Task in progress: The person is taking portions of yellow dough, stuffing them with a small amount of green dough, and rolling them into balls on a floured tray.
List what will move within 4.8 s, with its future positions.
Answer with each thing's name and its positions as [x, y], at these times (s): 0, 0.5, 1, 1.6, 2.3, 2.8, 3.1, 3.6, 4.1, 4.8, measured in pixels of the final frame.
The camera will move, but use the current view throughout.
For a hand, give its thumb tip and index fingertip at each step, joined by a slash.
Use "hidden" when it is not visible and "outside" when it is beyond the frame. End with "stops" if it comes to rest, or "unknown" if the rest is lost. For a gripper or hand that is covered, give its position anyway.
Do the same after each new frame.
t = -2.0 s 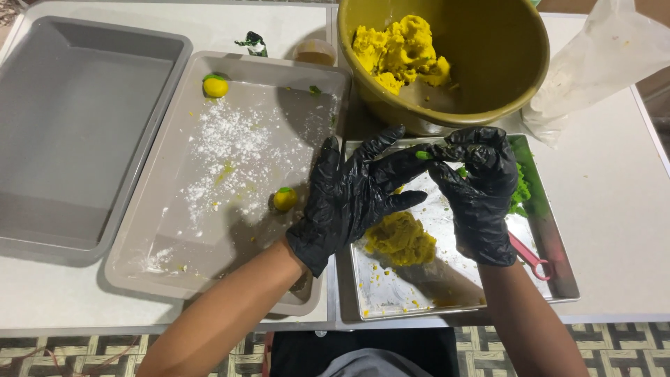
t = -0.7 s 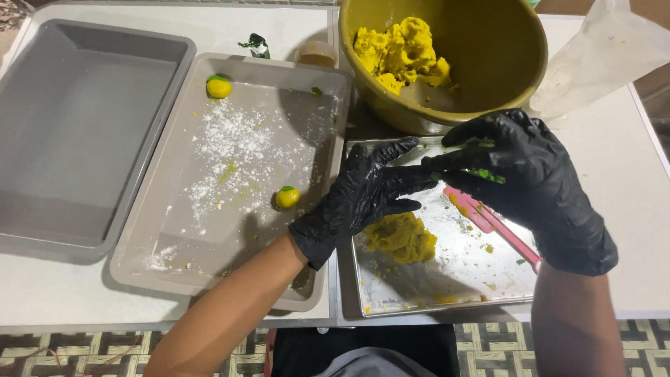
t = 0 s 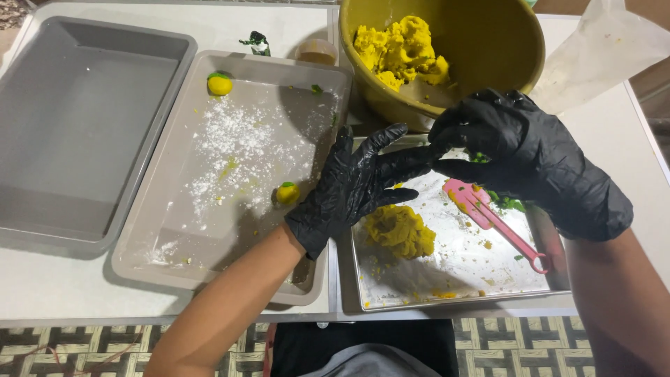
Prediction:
small green dough leaf: hidden [434, 132] [423, 124] [426, 121] [427, 140] [430, 150] [430, 152] [439, 144] [419, 140] [276, 172]
left hand: [352, 130]/[406, 126] [338, 103]/[395, 104] [305, 142]/[366, 116] [318, 139]/[382, 116] [410, 164]/[372, 101] [419, 160]/[376, 96] [423, 160]/[377, 96] [422, 171]/[381, 101] [338, 159]/[334, 103] [249, 172]/[261, 161]
right hand: [438, 162]/[432, 147] [449, 136]/[442, 129] [437, 127]/[435, 113] [439, 127]/[439, 112] [441, 142]/[429, 135] [434, 153]/[430, 147] [447, 150]/[438, 157] [454, 147]/[441, 144] [433, 143]/[424, 148] [288, 174]/[281, 166]

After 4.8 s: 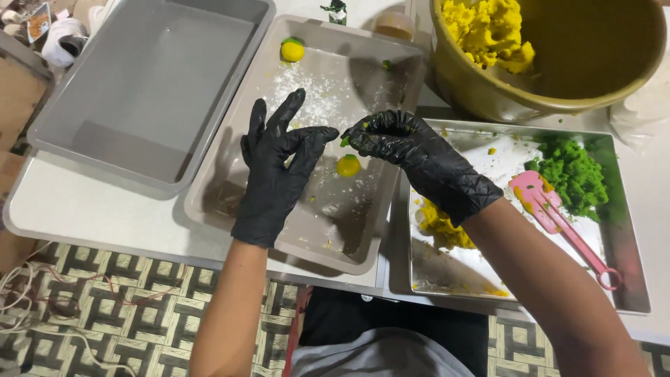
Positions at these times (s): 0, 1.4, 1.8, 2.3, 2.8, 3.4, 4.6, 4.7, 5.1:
small green dough leaf: [345, 140] [338, 152] [338, 156] stops
left hand: [317, 138]/[329, 129] [336, 151]/[330, 147] [334, 155]/[329, 150] [333, 156]/[327, 152] [332, 156]/[325, 152] [333, 158]/[325, 149] [334, 162]/[319, 135] [332, 162]/[323, 150] [328, 167]/[326, 162]
right hand: [357, 144]/[350, 135] [405, 112]/[412, 93] [425, 118]/[432, 101] [425, 120]/[430, 101] [418, 121]/[424, 105] [360, 151]/[348, 149] [350, 157]/[349, 150] stops

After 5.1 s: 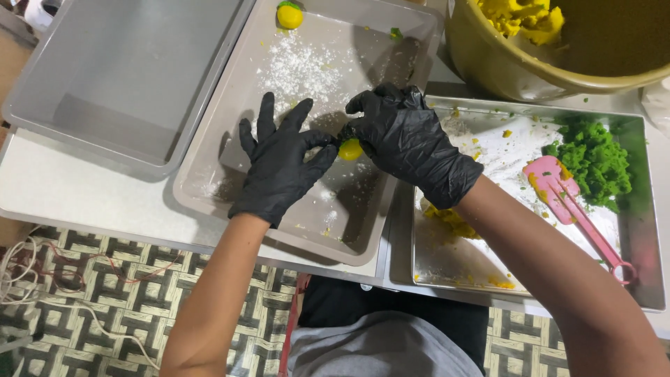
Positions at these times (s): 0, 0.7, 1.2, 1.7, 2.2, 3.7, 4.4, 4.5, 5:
left hand: [334, 149]/[332, 143] [322, 136]/[320, 118] [317, 111]/[254, 38] [519, 143]/[556, 74] [492, 156]/[524, 102] [480, 153]/[509, 108] stops
right hand: [357, 137]/[357, 129] [359, 140]/[353, 130] [470, 121]/[464, 111] [603, 143]/[622, 124] [599, 137]/[618, 126] [629, 154]/[633, 138] [613, 151]/[618, 140] [618, 148]/[618, 142] [627, 152]/[625, 144]

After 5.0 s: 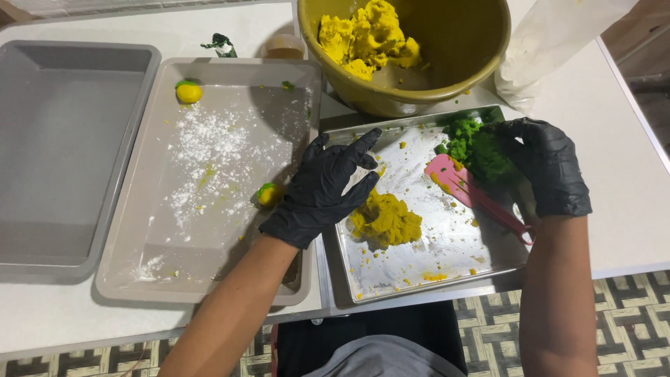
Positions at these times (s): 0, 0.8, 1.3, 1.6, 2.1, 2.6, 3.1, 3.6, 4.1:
left hand: [373, 174]/[376, 135] [371, 173]/[374, 132] [375, 167]/[381, 133] [363, 149]/[364, 132] [365, 146]/[363, 132] [359, 141]/[359, 127] [338, 127]/[357, 113] [315, 123]/[357, 108] [312, 120]/[353, 105]
right hand: [501, 138]/[498, 132] [501, 130]/[499, 123] [481, 142]/[467, 130] [381, 145]/[392, 130] [358, 149]/[385, 130] [374, 139]/[391, 126] [376, 134]/[393, 121] [381, 126]/[392, 113] [381, 130]/[389, 121]

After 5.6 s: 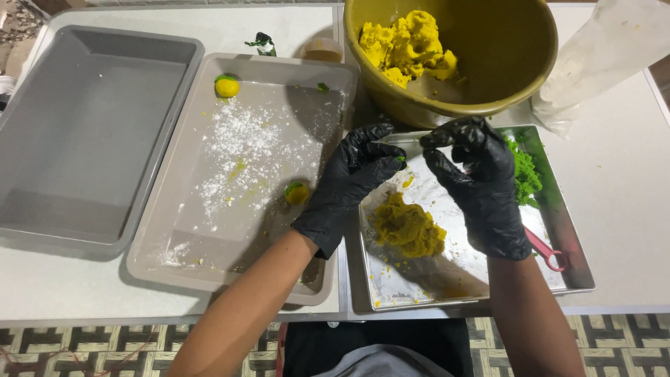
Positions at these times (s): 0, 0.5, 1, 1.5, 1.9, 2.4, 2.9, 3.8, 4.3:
small pinch of green dough: [401, 159] [398, 156] [399, 158] [394, 149] [399, 139] [404, 126] [435, 131] [495, 140] [511, 147]
left hand: [395, 161]/[388, 129] [392, 162]/[384, 129] [392, 164]/[384, 135] [383, 152]/[379, 126] [385, 149]/[382, 123] [372, 136]/[375, 118] [379, 141]/[386, 120] [483, 217]/[485, 193] [488, 224]/[488, 196]
right hand: [420, 149]/[438, 134] [521, 153]/[530, 148] [507, 154]/[518, 136] [396, 160]/[406, 152] [407, 136]/[423, 134] [410, 134]/[408, 125] [410, 142]/[412, 123] [514, 152]/[480, 135] [561, 181]/[495, 147]

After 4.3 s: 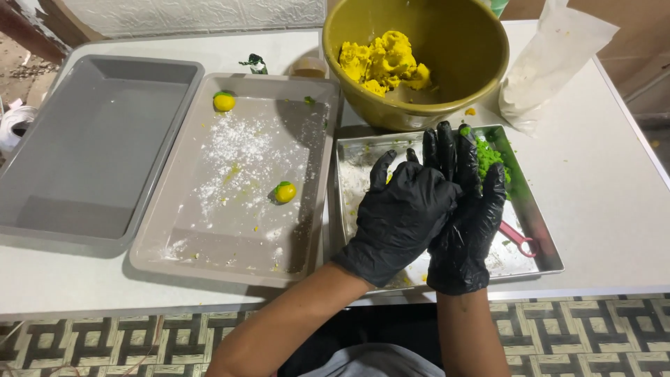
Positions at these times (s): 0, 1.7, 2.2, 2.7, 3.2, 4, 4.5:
small pinch of green dough: [464, 131] [455, 107] [391, 126] [390, 126] [380, 131] stops
left hand: [452, 203]/[451, 178] [382, 135]/[291, 50] [366, 114]/[378, 102] [366, 124]/[371, 111] [368, 130]/[368, 112] [374, 134]/[369, 112] [366, 128]/[374, 119]
right hand: [506, 156]/[452, 133] [480, 124]/[456, 97] [401, 122]/[411, 102] [384, 139]/[403, 112] [378, 140]/[394, 119] [373, 139]/[391, 121] [378, 137]/[390, 123]

